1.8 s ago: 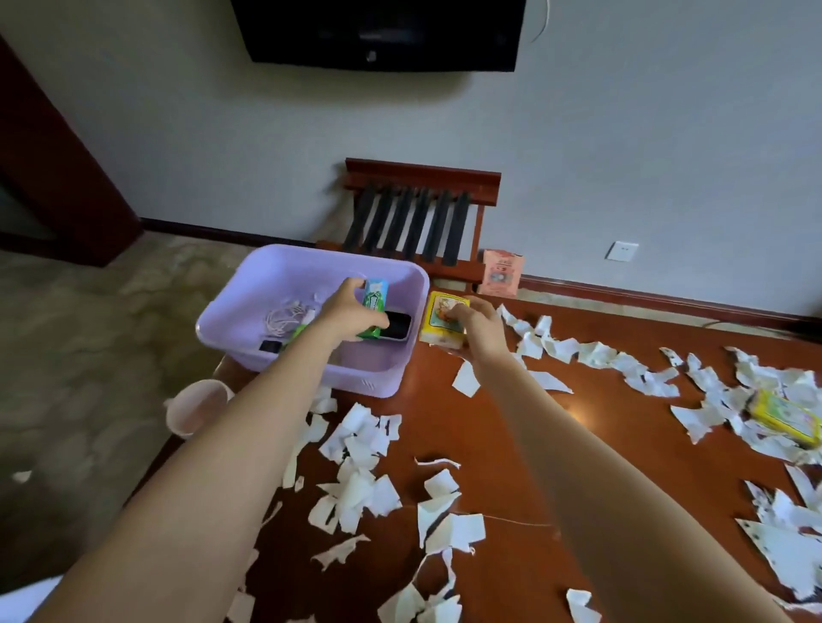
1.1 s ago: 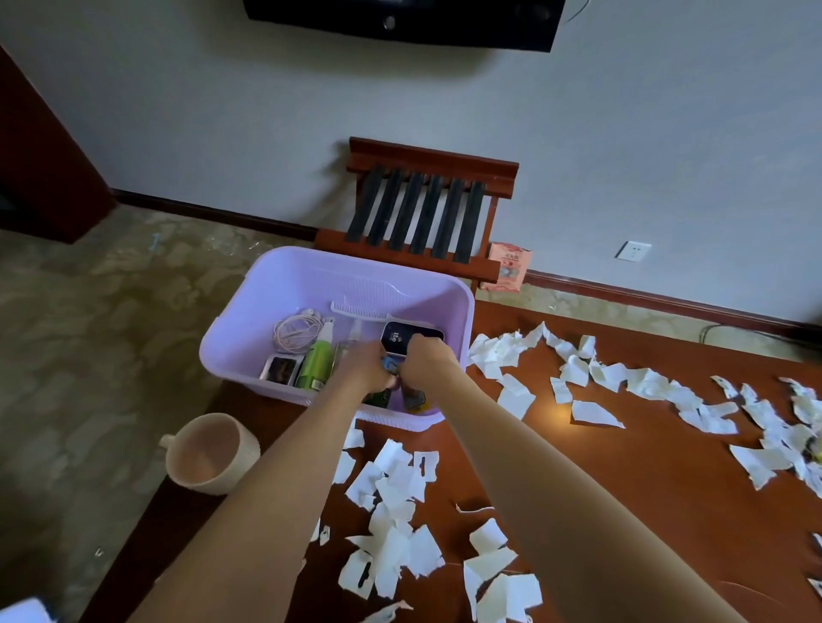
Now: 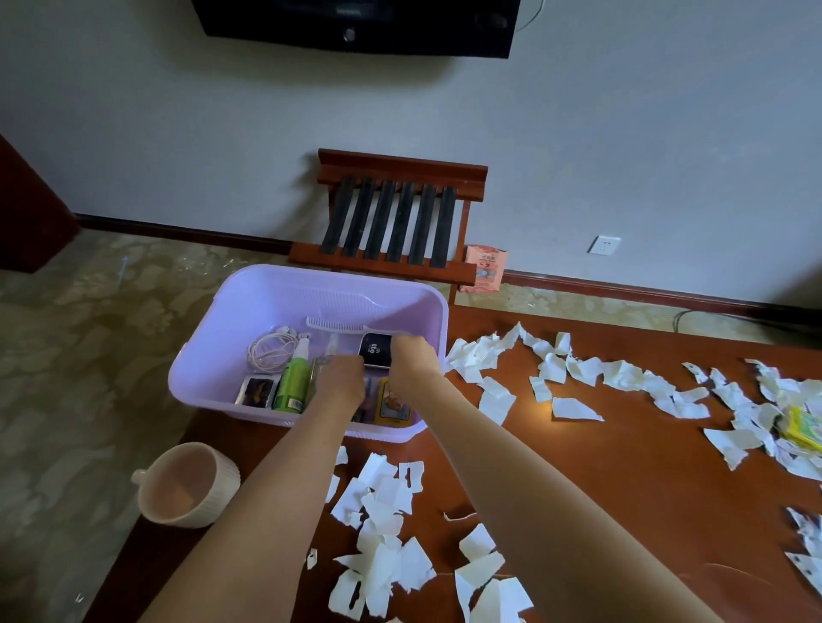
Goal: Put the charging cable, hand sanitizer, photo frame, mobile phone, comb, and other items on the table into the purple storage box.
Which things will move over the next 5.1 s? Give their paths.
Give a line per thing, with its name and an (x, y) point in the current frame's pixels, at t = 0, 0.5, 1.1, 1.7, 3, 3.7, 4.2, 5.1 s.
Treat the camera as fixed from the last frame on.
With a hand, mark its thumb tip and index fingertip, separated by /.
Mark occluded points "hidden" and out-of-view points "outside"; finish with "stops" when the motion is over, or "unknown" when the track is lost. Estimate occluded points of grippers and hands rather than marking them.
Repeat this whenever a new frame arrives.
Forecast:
yellow card box: (803, 428) (803, 428) (803, 428) (803, 428) outside outside outside (487, 339)
small pink case: hidden hidden outside outside hidden outside outside (573, 361)
left hand: (355, 384)/(357, 366) (418, 318)/(424, 313) (694, 397)/(694, 393) outside outside/(808, 396) outside/(803, 423) outside/(780, 393) (480, 319)/(466, 299)
right hand: (400, 364)/(397, 349) (503, 341)/(489, 328) (755, 452)/(740, 433) outside outside outside outside (572, 348)/(553, 353)

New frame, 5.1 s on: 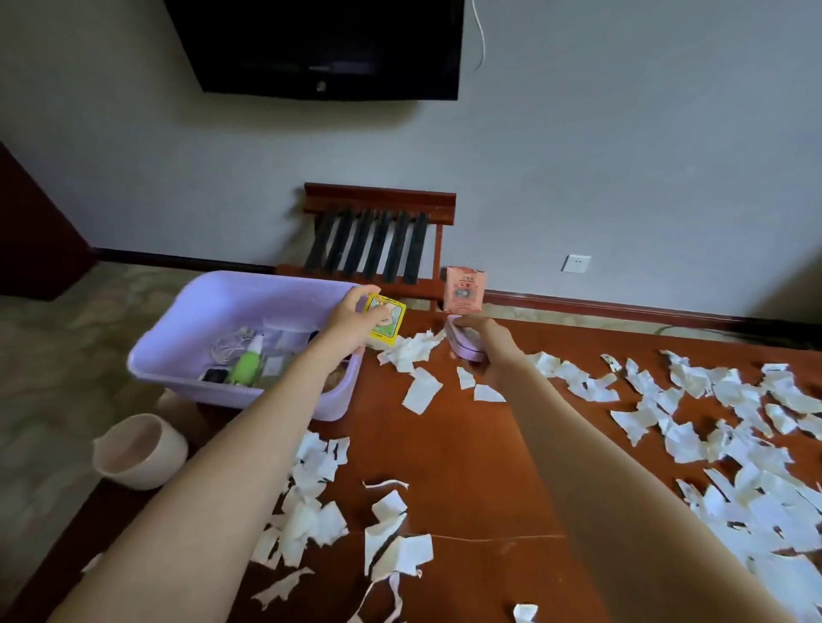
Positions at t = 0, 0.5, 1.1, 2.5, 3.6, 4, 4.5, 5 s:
yellow card box: (384, 319) (325, 373) stops
small pink case: (464, 339) (370, 324) (328, 316) (294, 380) stops
left hand: (383, 304)/(377, 289) (325, 370)/(328, 351) (310, 358)/(317, 344) (289, 358)/(304, 361) (610, 404)/(617, 404) (820, 530)/outside outside outside
right hand: (459, 327)/(454, 336) (366, 312)/(363, 306) (299, 314)/(334, 304) (312, 349)/(312, 361) (694, 449)/(672, 433) outside outside outside

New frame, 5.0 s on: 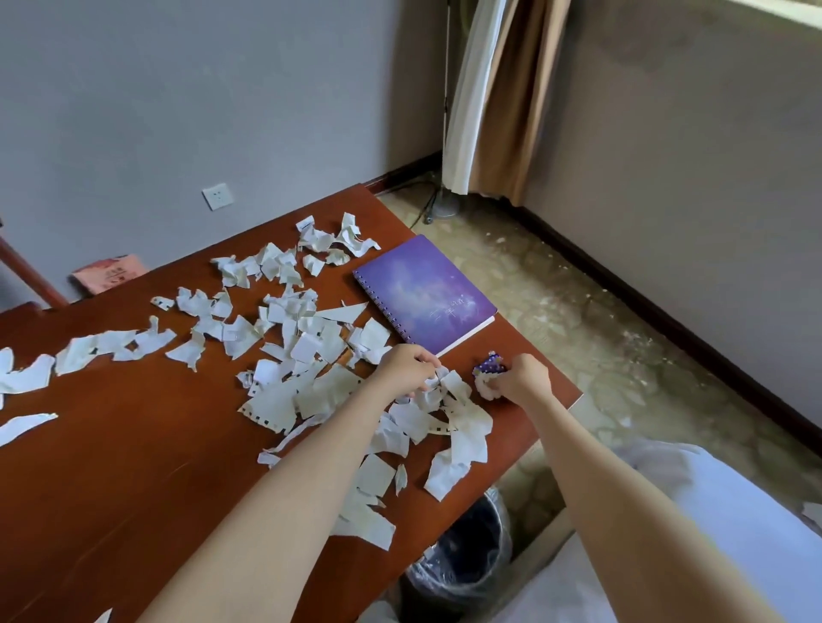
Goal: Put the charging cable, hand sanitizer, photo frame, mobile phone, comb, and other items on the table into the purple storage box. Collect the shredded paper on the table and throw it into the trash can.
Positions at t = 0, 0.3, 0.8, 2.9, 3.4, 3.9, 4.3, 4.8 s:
purple and white dotted ornament: (489, 375) (436, 334) (204, 367) outside outside outside stops
left hand: (425, 363)/(440, 366) (398, 334)/(405, 338) (186, 380)/(192, 359) outside outside outside outside outside
right hand: (495, 387)/(509, 377) (433, 339)/(435, 346) (203, 378)/(209, 380) outside outside outside outside outside

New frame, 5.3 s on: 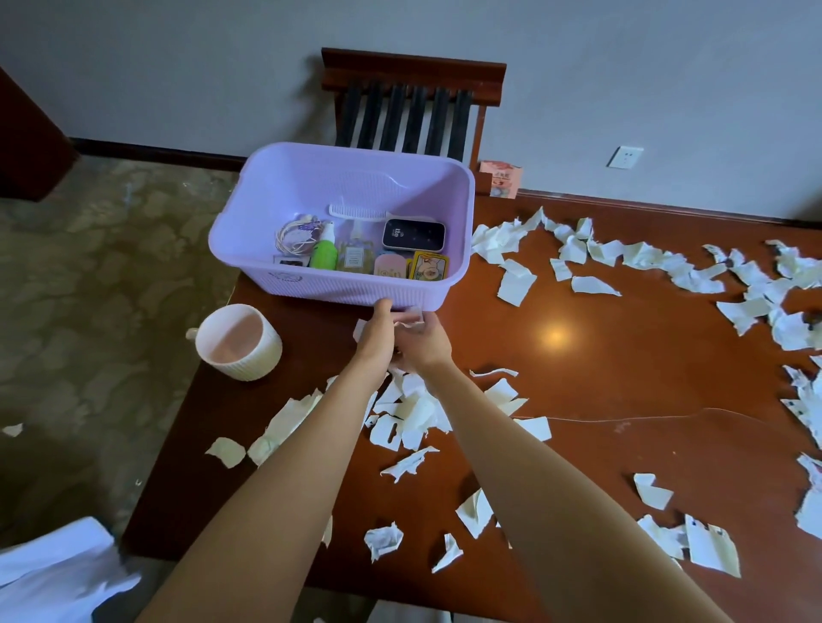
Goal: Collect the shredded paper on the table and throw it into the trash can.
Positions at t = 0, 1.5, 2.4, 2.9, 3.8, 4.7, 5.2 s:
handful of torn paper: (398, 334) (540, 324) outside outside outside (722, 618) outside
left hand: (394, 306)/(427, 318) (534, 320)/(545, 326) outside outside outside outside outside
right hand: (388, 328)/(399, 322) (534, 335)/(515, 339) outside outside outside outside outside

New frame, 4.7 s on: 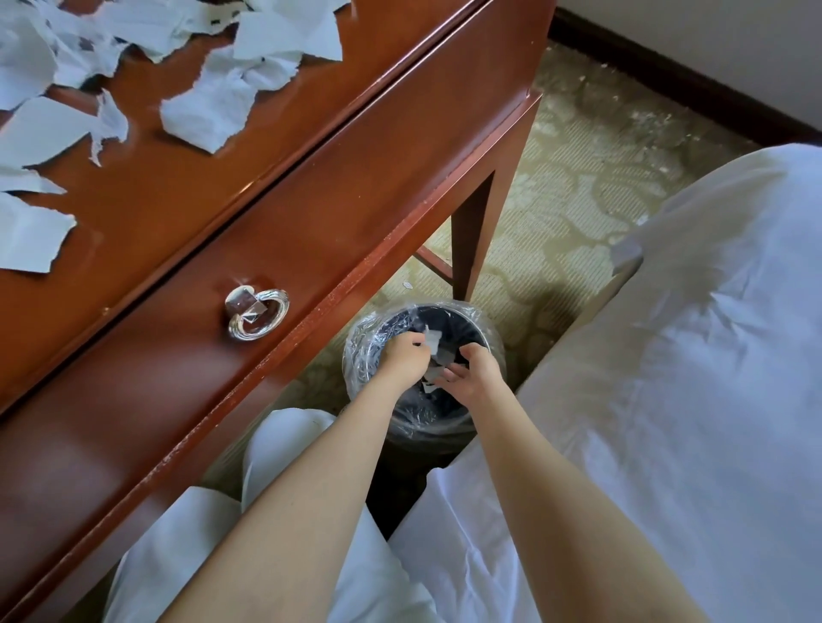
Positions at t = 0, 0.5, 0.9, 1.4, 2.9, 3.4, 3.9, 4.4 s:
handful of torn paper: (435, 352) (436, 372) stops
handful of torn paper: (238, 64) (238, 64) (238, 64) (238, 64) (125, 62) outside outside outside
left hand: (420, 347)/(425, 335) (417, 320)/(435, 307) (412, 118)/(451, 96) (109, 101)/outside outside outside outside outside
right hand: (458, 359)/(455, 357) (470, 318)/(456, 308) (470, 134)/(454, 118) (136, 114)/outside (50, 36)/(74, 48) outside outside outside

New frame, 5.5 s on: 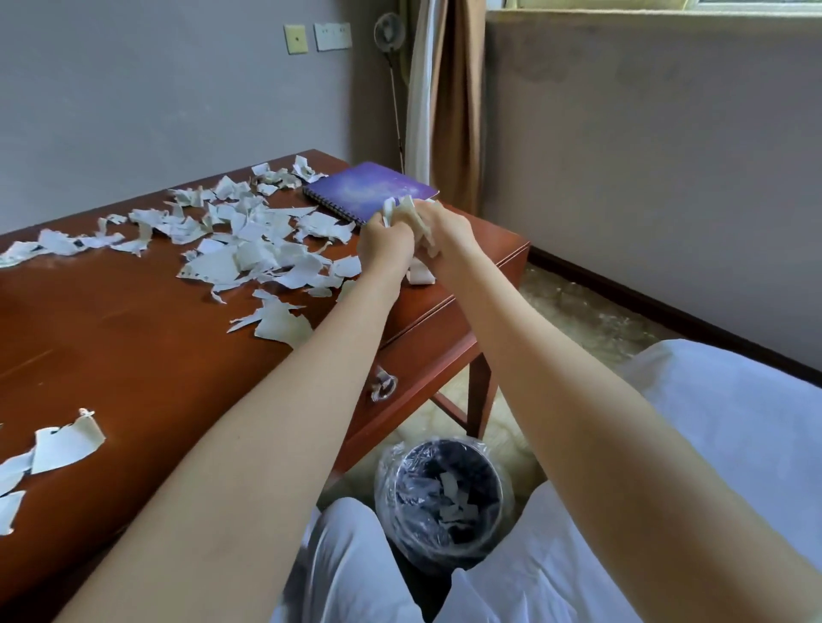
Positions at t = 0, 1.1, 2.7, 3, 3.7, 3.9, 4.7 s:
handful of torn paper: (410, 221) (411, 234) (427, 169) (515, 180) (526, 328) (500, 375) (457, 445)
left hand: (399, 217)/(401, 213) (402, 241)/(403, 241) (413, 173)/(418, 182) (500, 185)/(502, 189) (520, 332)/(524, 332) (497, 373)/(500, 369) (436, 435)/(445, 436)
right hand: (415, 211)/(414, 212) (402, 256)/(406, 251) (416, 200)/(412, 199) (506, 218)/(503, 207) (516, 358)/(520, 353) (502, 392)/(498, 381) (472, 445)/(469, 440)

